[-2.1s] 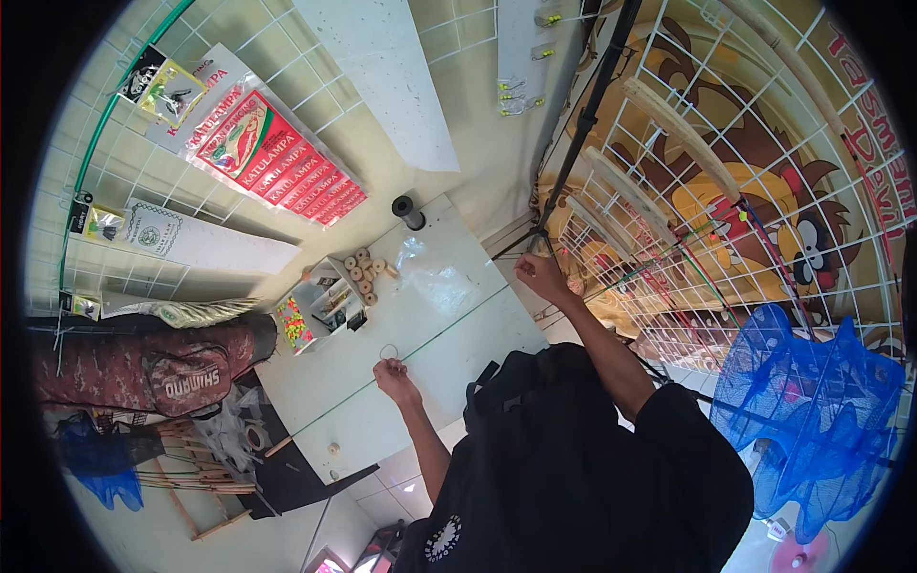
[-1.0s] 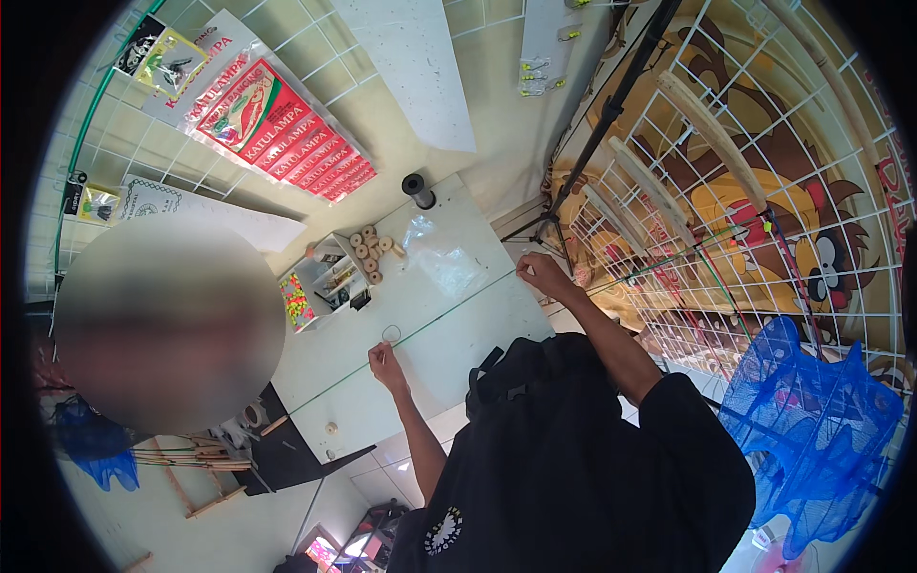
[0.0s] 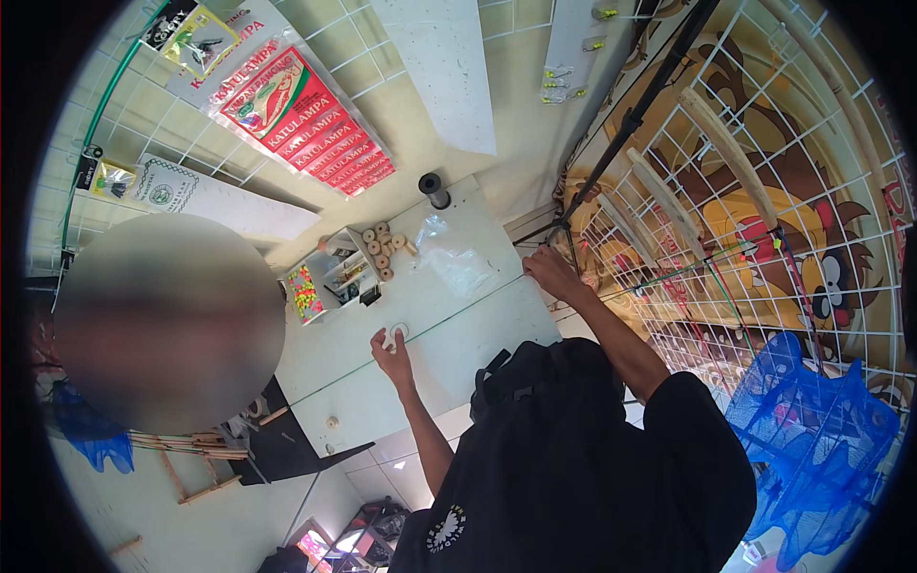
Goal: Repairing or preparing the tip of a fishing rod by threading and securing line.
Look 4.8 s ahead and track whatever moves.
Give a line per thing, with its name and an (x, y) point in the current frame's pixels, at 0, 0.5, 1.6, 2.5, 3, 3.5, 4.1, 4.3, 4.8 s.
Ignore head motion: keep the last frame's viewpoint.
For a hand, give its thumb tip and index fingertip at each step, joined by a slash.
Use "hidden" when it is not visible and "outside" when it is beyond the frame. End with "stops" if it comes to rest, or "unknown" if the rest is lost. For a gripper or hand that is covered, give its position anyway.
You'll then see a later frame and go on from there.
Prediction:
thin green fishing rod: (450, 317) (428, 315) (385, 367) (382, 365) (379, 369) stops
left hand: (398, 331)/(386, 330) (501, 279)/(496, 258) (462, 319)/(455, 318) (460, 326)/(455, 321) (467, 333)/(459, 315) (467, 336)/(464, 327) (463, 340)/(458, 321) (468, 344)/(458, 329) (463, 352)/(460, 346)
right hand: (528, 274)/(531, 273) (519, 266)/(516, 261) (476, 318)/(476, 305) (475, 312)/(470, 295) (468, 326)/(459, 292) (467, 338)/(457, 295) (460, 332)/(458, 287) (460, 335)/(457, 288) (462, 346)/(454, 300)

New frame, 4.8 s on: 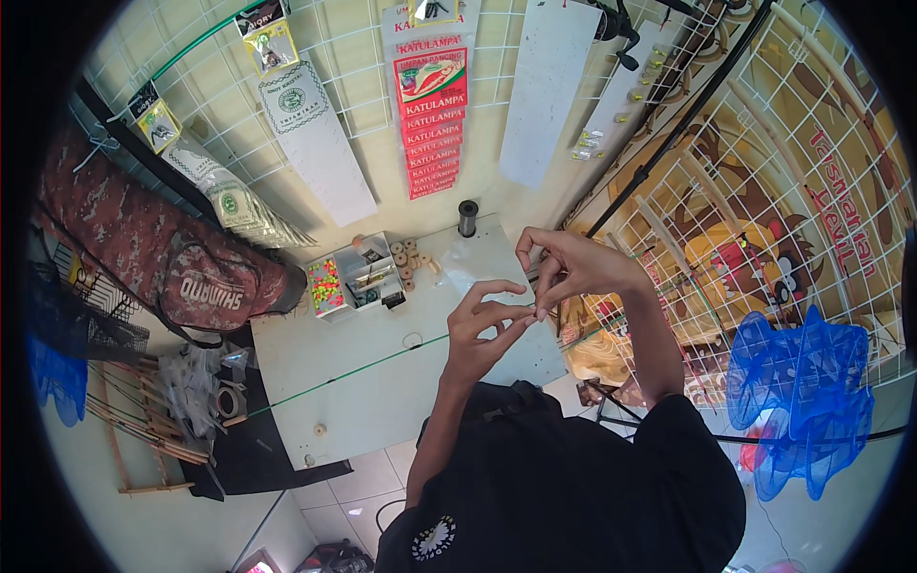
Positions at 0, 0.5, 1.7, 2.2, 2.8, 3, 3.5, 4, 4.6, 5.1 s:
right hand: (536, 306)/(533, 267) (535, 302)/(534, 266) (558, 290)/(557, 283) (551, 286)/(554, 280) (548, 282)/(542, 279) (547, 280)/(540, 275) (541, 286)/(545, 279) (538, 288)/(545, 282) (543, 283)/(553, 276) (543, 285)/(553, 278)

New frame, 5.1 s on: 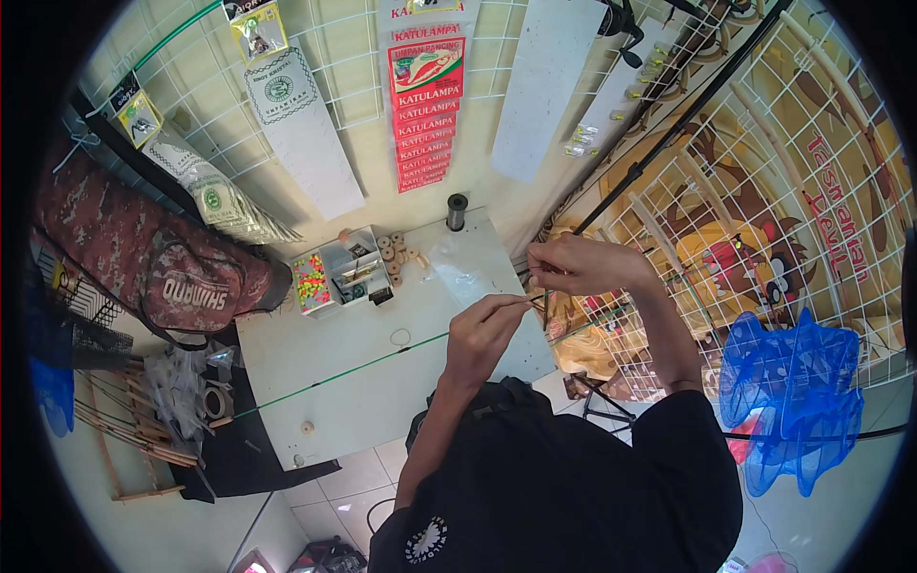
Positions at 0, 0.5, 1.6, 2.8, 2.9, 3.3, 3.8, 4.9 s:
left hand: (521, 315)/(524, 305) (519, 317)/(524, 307) (521, 327)/(532, 316) (521, 334)/(534, 314) (521, 335)/(534, 314) (520, 334)/(532, 312) (527, 316)/(526, 307) (525, 300)/(520, 297)
right hand: (537, 284)/(547, 276) (537, 283)/(541, 280) (546, 300)/(547, 295) (545, 304)/(548, 298) (541, 303)/(547, 298) (540, 304)/(545, 294) (539, 303)/(544, 293) (543, 293)/(549, 286)

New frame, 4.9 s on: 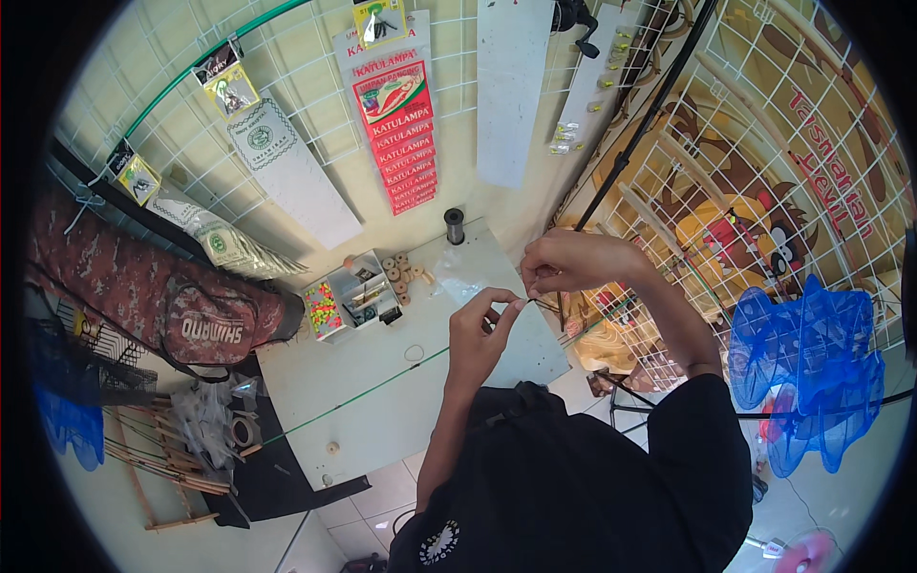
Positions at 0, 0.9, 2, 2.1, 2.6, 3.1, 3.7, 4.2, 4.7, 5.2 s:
thin green fishing rod: (443, 351) (447, 337) (437, 353) (439, 353) (493, 306) (484, 309) (486, 314) (495, 324) stops
left hand: (519, 305)/(514, 303) (506, 276)/(503, 280) (492, 299)/(488, 300) (493, 299)/(489, 301) (481, 288)/(475, 294) (477, 281)/(469, 290) (475, 289)/(469, 299) (485, 302)/(477, 310) stops
right hand: (536, 296)/(541, 289) (529, 299)/(528, 289) (512, 307)/(502, 299) (511, 299)/(504, 293) (591, 203)/(584, 204) (498, 295)/(481, 283) (496, 289)/(487, 284) (530, 296)/(492, 283) (499, 311)/(493, 297) (500, 313)/(503, 300)

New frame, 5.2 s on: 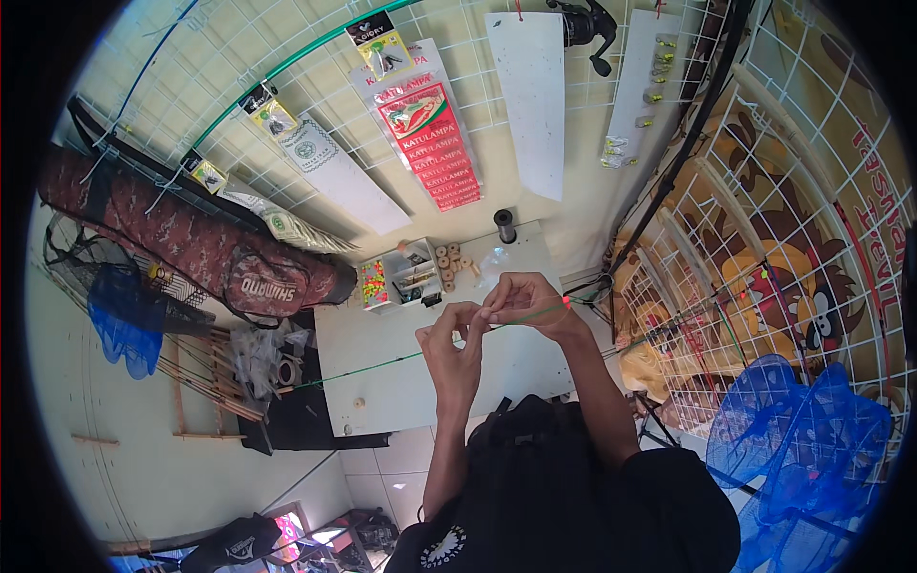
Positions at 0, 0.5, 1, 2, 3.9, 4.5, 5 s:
left hand: (486, 311)/(480, 315) (478, 306)/(473, 300) (480, 314)/(476, 300) (472, 331)/(445, 329) (477, 326)/(459, 319) (480, 323)/(456, 300) (483, 324)/(454, 296)
right hand: (493, 321)/(500, 310) (491, 323)/(494, 307) (495, 323)/(491, 319) (489, 330)/(485, 324) (501, 333)/(495, 330) (497, 331)/(491, 327) (495, 327)/(496, 315)

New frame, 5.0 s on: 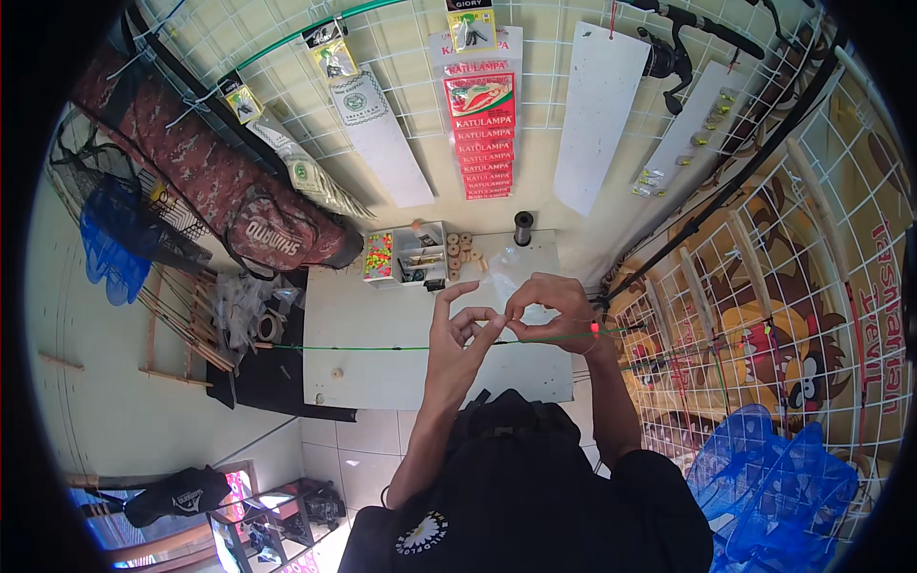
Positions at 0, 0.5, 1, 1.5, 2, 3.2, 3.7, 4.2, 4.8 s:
thin green fishing rod: (499, 342) (498, 329) (494, 328) (488, 326) (490, 331) (356, 230) (393, 210) (403, 208) (363, 194)
left hand: (502, 322)/(475, 288) (496, 314)/(481, 283) (491, 321)/(482, 284) (478, 331)/(461, 287) (483, 319)/(472, 279) (306, 321)/(301, 309) (303, 309)/(300, 302) (335, 302)/(331, 291) (347, 313)/(347, 299)
right hand: (513, 327)/(518, 316) (514, 314)/(523, 304) (515, 309)/(529, 300) (520, 301)/(538, 292) (509, 347)/(509, 314) (483, 85)/(493, 59) (428, 110)/(459, 75) (319, 256)/(322, 231) (314, 246)/(313, 229)

